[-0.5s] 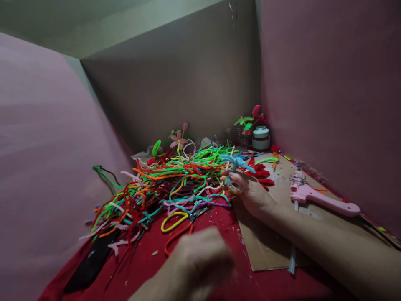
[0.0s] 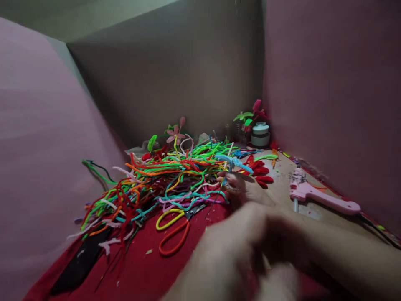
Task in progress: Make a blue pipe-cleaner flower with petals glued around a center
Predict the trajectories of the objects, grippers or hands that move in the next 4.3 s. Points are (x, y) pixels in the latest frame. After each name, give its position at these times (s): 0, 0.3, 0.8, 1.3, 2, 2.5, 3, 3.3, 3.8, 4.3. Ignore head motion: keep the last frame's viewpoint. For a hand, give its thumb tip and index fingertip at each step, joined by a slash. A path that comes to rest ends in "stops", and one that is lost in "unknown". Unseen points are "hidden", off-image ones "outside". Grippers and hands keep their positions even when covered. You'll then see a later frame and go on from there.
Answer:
blue pipe-cleaner flower: (232, 163) (232, 164) (233, 165) (223, 168) (224, 167) (225, 169) (224, 166) (226, 166) (225, 166) (228, 169)
right hand: (229, 174)/(222, 175) (229, 176)/(222, 175) (227, 176)/(221, 176) (220, 180)/(211, 183) (221, 183)/(218, 180) (219, 183)/(212, 180) (222, 182)/(212, 178) (224, 180)/(215, 179) (219, 182)/(211, 181) unknown

